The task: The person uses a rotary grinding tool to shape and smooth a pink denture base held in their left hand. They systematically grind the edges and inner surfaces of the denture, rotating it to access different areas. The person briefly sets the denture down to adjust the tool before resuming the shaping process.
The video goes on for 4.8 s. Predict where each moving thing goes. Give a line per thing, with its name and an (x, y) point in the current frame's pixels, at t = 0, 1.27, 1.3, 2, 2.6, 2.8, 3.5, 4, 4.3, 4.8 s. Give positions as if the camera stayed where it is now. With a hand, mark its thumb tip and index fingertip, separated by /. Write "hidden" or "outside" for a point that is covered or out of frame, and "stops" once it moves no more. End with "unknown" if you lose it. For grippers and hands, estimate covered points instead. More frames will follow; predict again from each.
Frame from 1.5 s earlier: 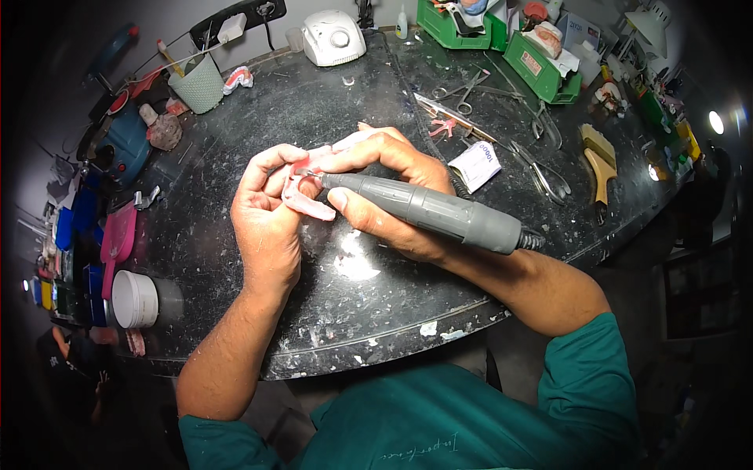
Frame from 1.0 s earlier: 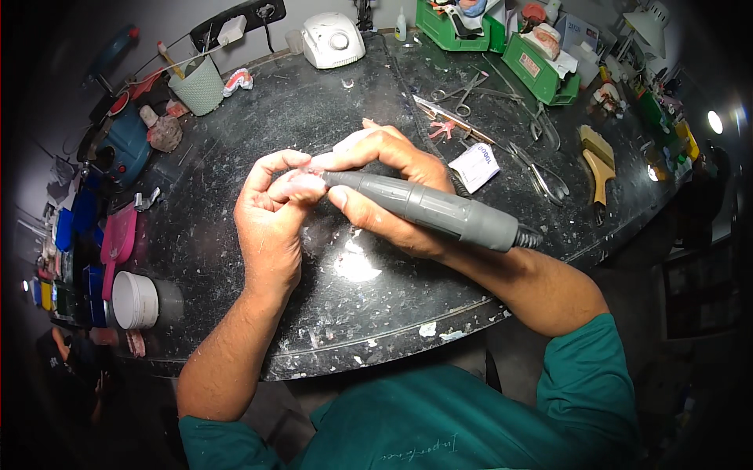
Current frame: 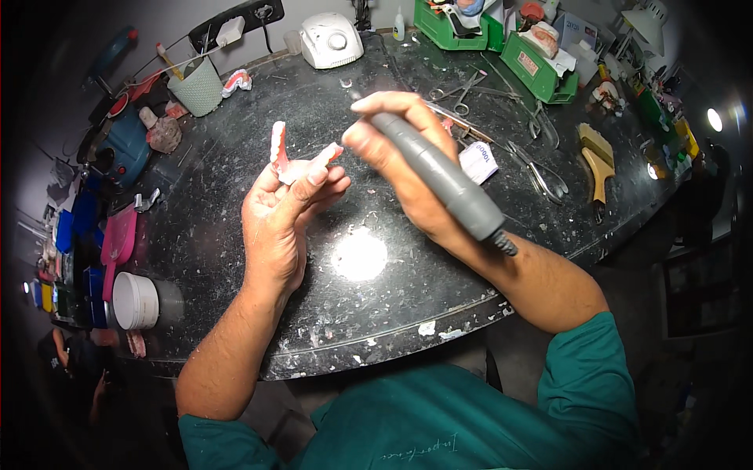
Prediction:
pink denture base: (296, 162) (308, 163) (308, 163) (317, 155) (321, 155) (321, 152) (327, 158) (320, 140) stops
gray rotary grinding handpiece: (435, 170) (425, 205) (428, 207) (418, 182) (412, 206) (421, 197) (438, 168) (414, 207) stops
left hand: (315, 168)/(323, 158) (317, 175)/(303, 150) (316, 175)/(303, 151) (294, 157)/(308, 133) (305, 163)/(305, 129) (307, 163)/(302, 125) (299, 160)/(297, 136) (298, 163)/(291, 153) stops
right hand: (354, 141)/(360, 113) (350, 181)/(341, 141) (351, 184)/(338, 147) (345, 170)/(343, 134) (351, 178)/(342, 142) (344, 167)/(352, 128) (357, 142)/(370, 107) (347, 185)/(349, 153) stops

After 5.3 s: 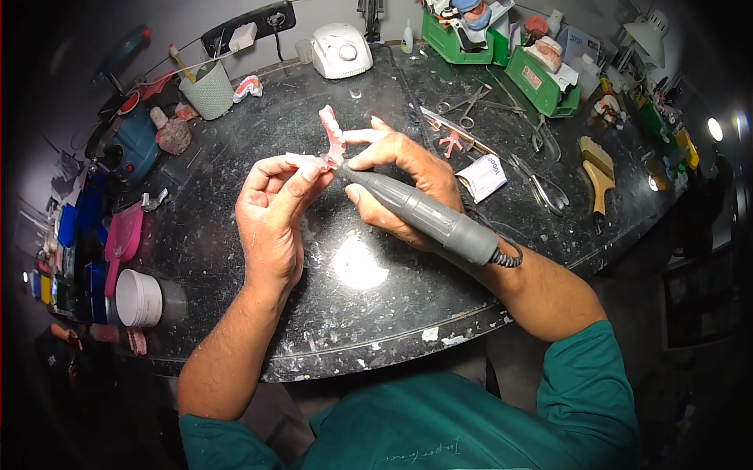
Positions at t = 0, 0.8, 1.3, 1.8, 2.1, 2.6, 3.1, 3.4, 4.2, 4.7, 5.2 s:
gray rotary grinding handpiece: (420, 213) (420, 216) (418, 215) (412, 215) (415, 217) (413, 222) (409, 230) (407, 235) (403, 241) (406, 239) (410, 231)
left hand: (305, 169)/(302, 159) (299, 164)/(296, 153) (302, 165)/(298, 156) (302, 166)/(297, 159) (307, 171)/(300, 161) (314, 177)/(302, 165) (321, 187)/(301, 177) stops
right hand: (357, 192)/(358, 167) (357, 193)/(355, 167) (354, 194)/(353, 165) (352, 198)/(351, 170) (352, 195)/(352, 169) (355, 198)/(352, 173) (348, 209)/(345, 184) (342, 217)/(339, 189) (340, 225)/(336, 195) (344, 217)/(340, 190) (351, 206)/(348, 180)

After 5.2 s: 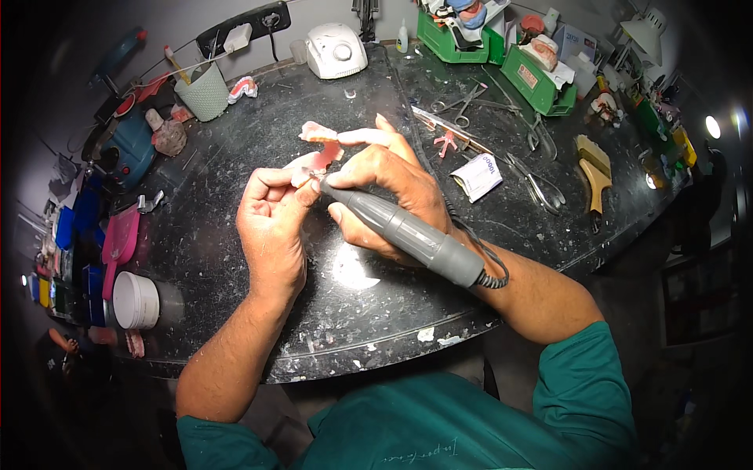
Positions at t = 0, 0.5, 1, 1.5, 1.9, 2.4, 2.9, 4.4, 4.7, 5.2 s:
gray rotary grinding handpiece: (405, 231) (410, 224) (411, 227) (406, 232) (408, 230) (407, 239) (419, 219) (410, 233) (411, 232) (423, 221)
left hand: (315, 185)/(298, 177) (311, 181)/(302, 170) (307, 177)/(304, 167) (311, 182)/(298, 171) (313, 185)/(297, 175) (316, 187)/(297, 177) (322, 189)/(317, 163) (317, 190)/(315, 164) (318, 191)/(314, 162) (329, 191)/(319, 161)
right hand: (345, 206)/(341, 180) (351, 201)/(346, 175) (350, 201)/(345, 174) (349, 205)/(344, 178) (339, 211)/(339, 183) (340, 214)/(339, 179) (341, 201)/(350, 175) (341, 219)/(340, 186) (340, 221)/(343, 187) (348, 202)/(356, 173)

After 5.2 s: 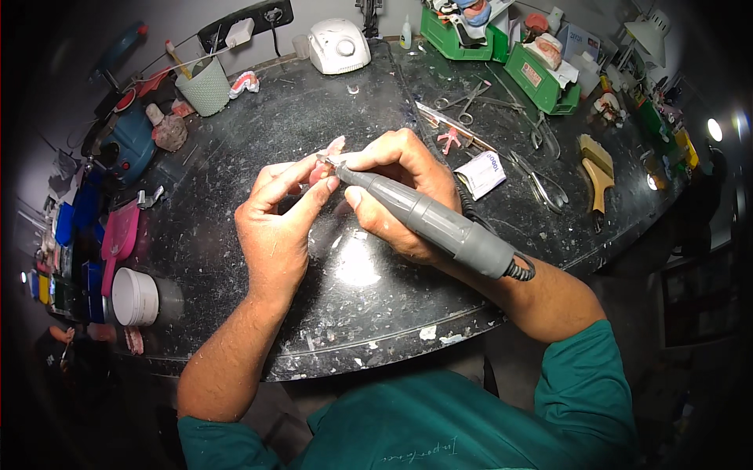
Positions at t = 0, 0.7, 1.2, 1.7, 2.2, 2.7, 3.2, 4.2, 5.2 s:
pink denture base: (326, 161) (324, 167) (323, 169) (323, 162) (318, 169) (313, 160) (313, 159) (323, 157) (333, 147)
gray rotary grinding handpiece: (426, 219) (417, 228) (425, 216) (430, 213) (429, 226) (419, 243) (418, 243) (427, 198) (428, 200)
left hand: (331, 187)/(321, 157) (326, 186)/(322, 163) (313, 171)/(310, 167) (315, 171)/(320, 154) (311, 180)/(311, 159) (306, 186)/(297, 167) (308, 185)/(299, 168) (291, 176)/(316, 162) (317, 169)/(334, 154)
right hand: (351, 198)/(359, 169) (349, 205)/(344, 172) (350, 201)/(360, 165) (348, 193)/(354, 148) (356, 194)/(343, 155) (347, 226)/(346, 194) (351, 227)/(345, 195) (357, 165)/(363, 122) (362, 180)/(364, 144)

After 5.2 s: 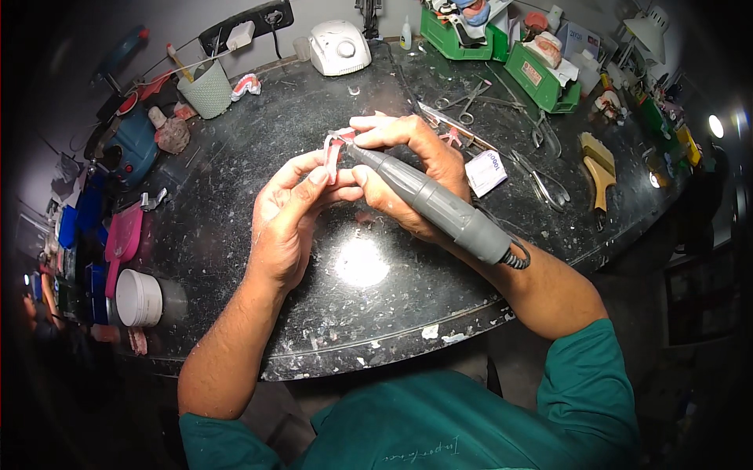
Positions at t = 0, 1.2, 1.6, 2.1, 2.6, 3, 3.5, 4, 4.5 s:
pink denture base: (335, 148) (334, 144) (334, 139) (324, 163) (344, 146) (331, 149) (352, 157) (327, 136) (332, 135)
gray rotary grinding handpiece: (429, 200) (437, 200) (444, 181) (428, 205) (445, 138) (439, 161) (443, 180) (443, 235) (421, 211)
left hand: (320, 169)/(337, 154) (317, 167)/(329, 147) (323, 172)/(325, 151) (344, 192)/(336, 179) (308, 159)/(320, 145) (302, 159)/(319, 150) (337, 187)/(324, 150) (308, 170)/(303, 163) (312, 173)/(307, 169)
right hand: (364, 180)/(365, 145) (364, 184)/(363, 148) (365, 164)/(369, 129) (347, 185)/(352, 143) (381, 132)/(379, 111) (366, 150)/(372, 116) (371, 145)/(375, 109) (367, 196)/(346, 168) (356, 193)/(354, 166)

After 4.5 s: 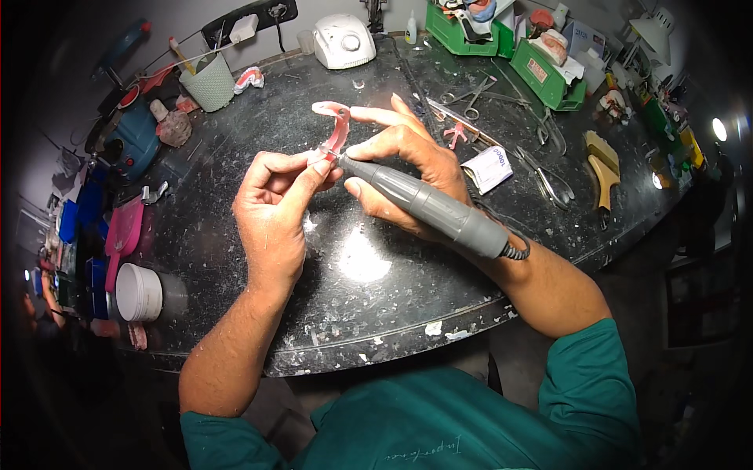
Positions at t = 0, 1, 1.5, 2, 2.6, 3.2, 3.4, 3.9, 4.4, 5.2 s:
right hand: (360, 186)/(358, 159) (356, 191)/(357, 165) stops

